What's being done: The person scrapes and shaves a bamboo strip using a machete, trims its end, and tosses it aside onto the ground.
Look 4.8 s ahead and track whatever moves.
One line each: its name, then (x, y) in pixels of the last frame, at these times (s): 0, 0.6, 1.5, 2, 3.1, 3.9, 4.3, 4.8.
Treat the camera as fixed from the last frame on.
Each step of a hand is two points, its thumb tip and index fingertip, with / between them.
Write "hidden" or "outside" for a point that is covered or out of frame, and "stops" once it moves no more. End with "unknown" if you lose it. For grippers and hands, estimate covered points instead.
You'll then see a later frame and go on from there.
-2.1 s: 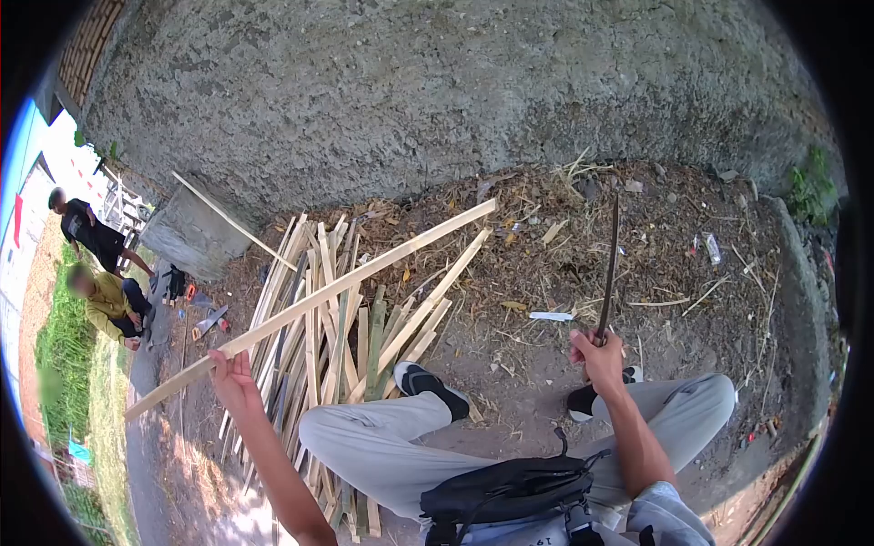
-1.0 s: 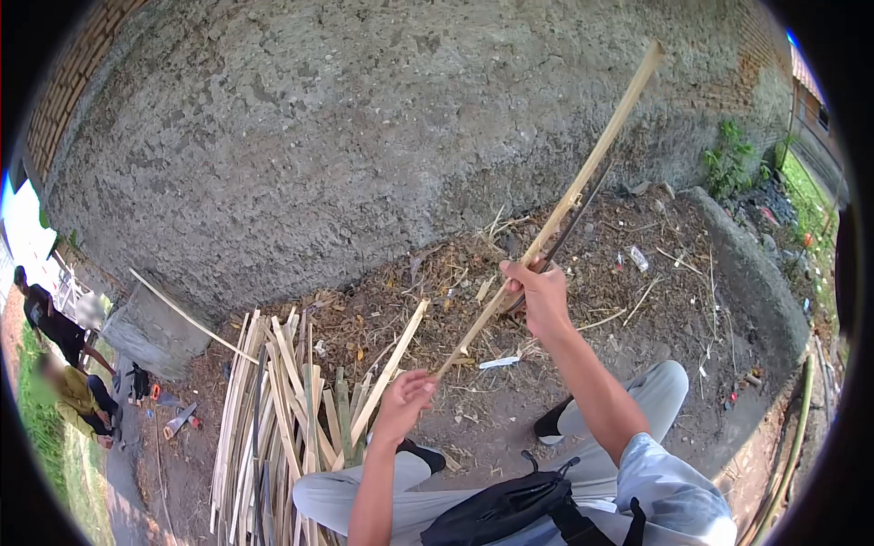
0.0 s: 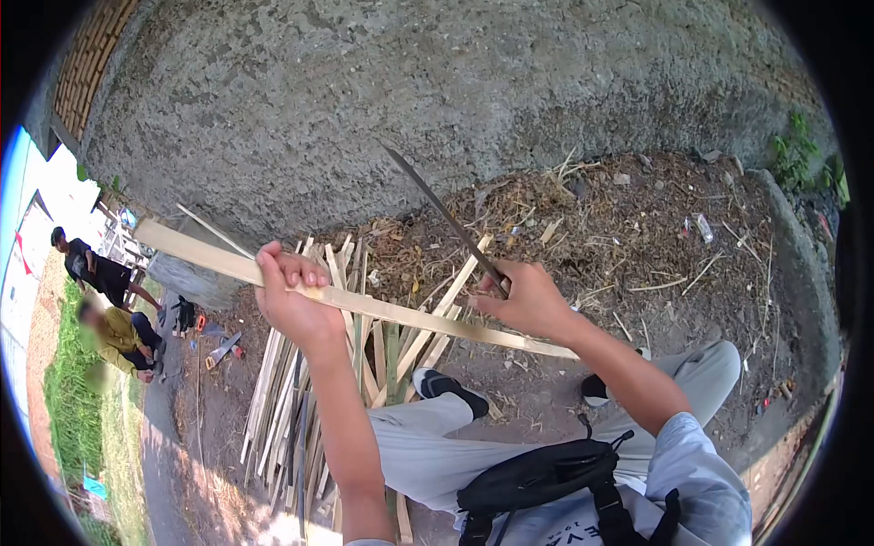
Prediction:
long bamboo strip: (358, 303) (389, 293) (409, 288) (428, 287) (424, 297) (417, 310) stops
machete: (451, 221) (510, 323) (496, 336) (469, 328) (466, 329) (465, 336) (479, 338) (511, 341)
left hand: (257, 254)/(277, 247) (298, 249)/(318, 266) (319, 236)/(343, 270) (340, 236)/(370, 267) (330, 254)/(360, 285) (308, 275)/(341, 310) (320, 278)/(351, 315) (319, 272)/(353, 309)
right hand: (479, 303)/(501, 298) (526, 353)/(531, 358) (519, 362)/(517, 369) (512, 357)/(508, 364) (512, 358)/(512, 368) (510, 366)/(507, 373) (510, 367)/(509, 377) (526, 360)/(526, 374)

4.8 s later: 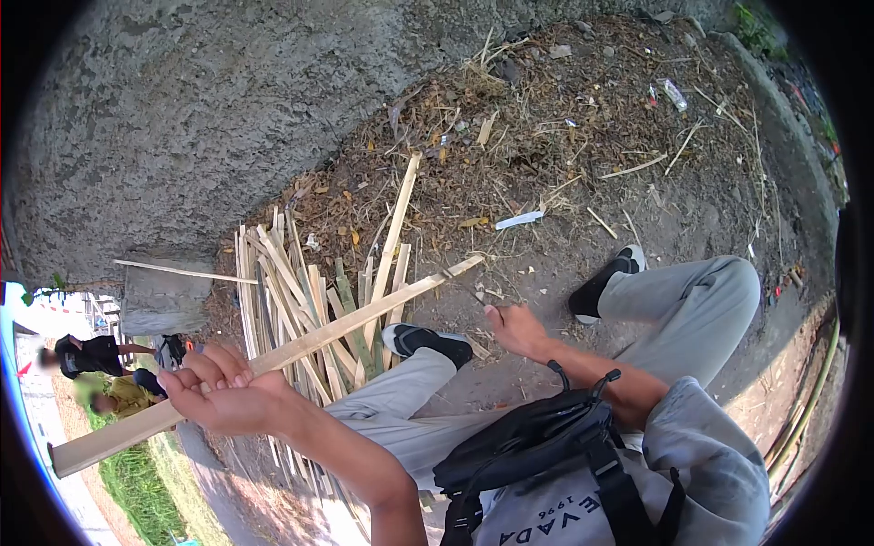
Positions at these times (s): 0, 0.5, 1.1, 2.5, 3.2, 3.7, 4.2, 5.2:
long bamboo strip: (294, 349) (278, 338) (309, 347) (308, 356) (311, 365) (346, 397) (323, 395) (332, 382)
machete: (464, 288) (461, 286) (439, 285) (490, 283) (410, 305) (414, 305) (425, 314) (442, 312)
left hand: (154, 375)/(206, 396) (146, 398)/(176, 353) (166, 430)/(201, 377) (177, 430)/(194, 391) (186, 449)/(210, 411) (203, 505)/(227, 471) (188, 483)/(206, 438) (182, 476)/(203, 435)
right hand: (487, 309)/(494, 322) (481, 306)/(484, 317) (476, 312)/(486, 331) (499, 305)/(505, 314) (457, 319)/(468, 336) (456, 327)/(465, 350) (456, 328)/(475, 350) (466, 319)/(481, 339)

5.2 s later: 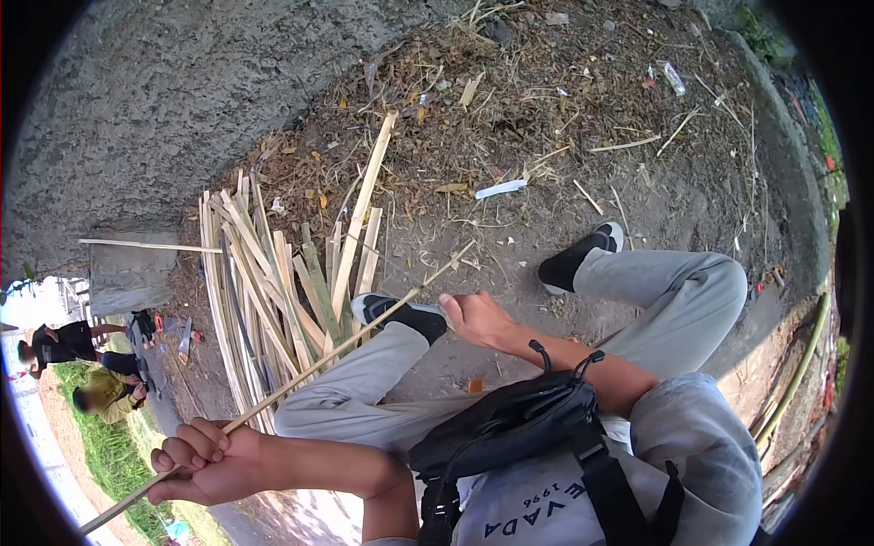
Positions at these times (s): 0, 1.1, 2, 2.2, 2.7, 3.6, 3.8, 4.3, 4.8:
long bamboo strip: (298, 381) (281, 383) (265, 375) (274, 370) (275, 367) (282, 371) stops
machete: (418, 288) (444, 270) (472, 264) (450, 289) (459, 289) (464, 288) (491, 263) (500, 266) (501, 263)
left hand: (153, 502)/(165, 455) (148, 494)/(158, 444) (132, 465)/(149, 422) (136, 463)/(152, 421) (134, 452)/(148, 414) (138, 468)/(150, 424) stops
right hand: (444, 297)/(459, 317) (465, 286)/(472, 300) (489, 280)/(501, 297) (469, 302)/(482, 313) (485, 306)/(502, 324) (491, 303)/(510, 323) (502, 289)/(518, 304) (508, 286)/(523, 304) (515, 281)/(528, 299)

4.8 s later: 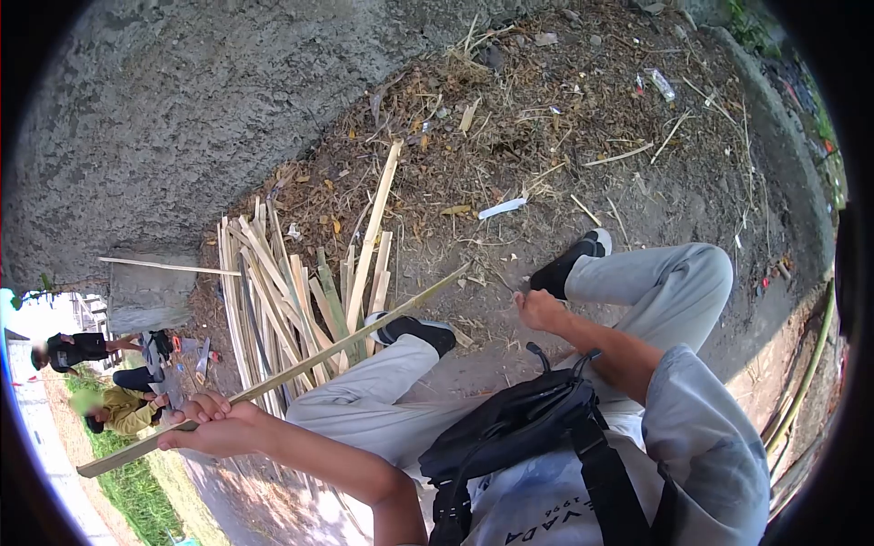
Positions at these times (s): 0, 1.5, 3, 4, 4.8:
long bamboo strip: (294, 370) (293, 345) (314, 353) (320, 352) (308, 364)
machete: (503, 277) (400, 286) (404, 296) (451, 278) (470, 278)
left hand: (156, 449)/(174, 407) (159, 439)/(182, 397) (178, 462)/(195, 420) (182, 470)/(200, 424) (181, 469)/(198, 424)
right hand: (515, 293)/(530, 310) (451, 302)/(466, 323) (450, 315)/(465, 332) (469, 293)/(481, 307) (487, 291)/(499, 310)

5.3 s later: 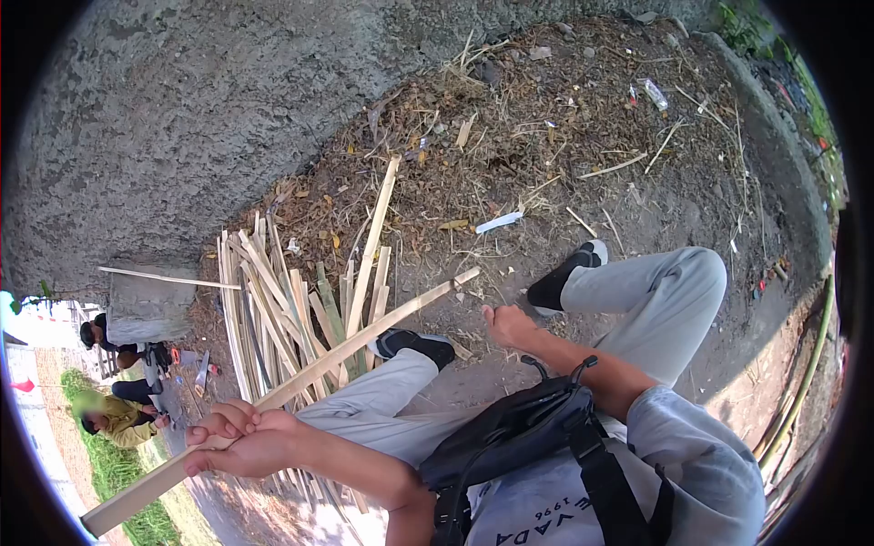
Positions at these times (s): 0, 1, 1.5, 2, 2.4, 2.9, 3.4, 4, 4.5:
long bamboo strip: (303, 378) (316, 363) (316, 365) (322, 366) (322, 368) (312, 376) (304, 382) (308, 382) (285, 408)
machete: (467, 295) (479, 293) (481, 296) (465, 303) (485, 295) (480, 295) (499, 289) (504, 284) (502, 282)
left hand: (184, 469)/(202, 429) (180, 463)/(195, 420) (180, 462)/(194, 418) (184, 469)/(202, 428) (187, 474)/(203, 431) (189, 476)/(209, 436) (188, 474)/(208, 436) (187, 479)/(202, 439) (169, 514)/(173, 478)
right hand: (486, 308)/(500, 327) (494, 309)/(506, 325) (497, 312)/(512, 328) (492, 321)/(505, 337) (503, 310)/(516, 327) (503, 307)/(518, 323) (515, 302)/(529, 319) (523, 303)/(536, 317) (521, 299)/(535, 311)

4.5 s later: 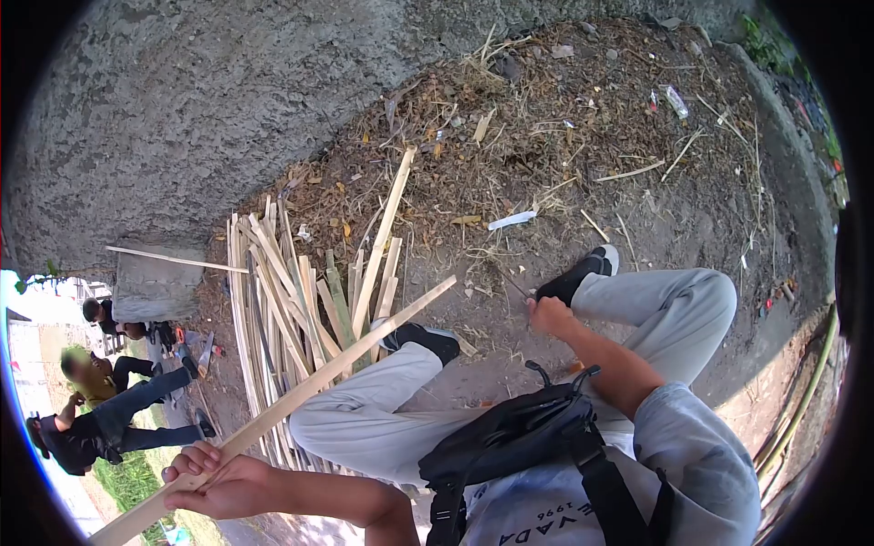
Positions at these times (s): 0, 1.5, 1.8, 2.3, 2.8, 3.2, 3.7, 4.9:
long bamboo strip: (289, 401) (312, 388) (302, 388) (301, 397) (303, 402) (305, 402) (305, 402) (310, 407)
machete: (512, 281) (508, 271) (492, 316) (496, 310) (519, 284) (496, 293) (502, 301) (539, 249)
left hand: (169, 503)/(175, 467) (191, 541)/(194, 524) outside/(195, 532) outside/(200, 539) stops
right hand: (530, 300)/(542, 313) (528, 289)/(542, 290) (516, 316)/(529, 312) (526, 306)/(536, 303) (528, 277)/(544, 279) (520, 304)/(538, 299) (533, 306)/(542, 296) (556, 259)/(575, 265)

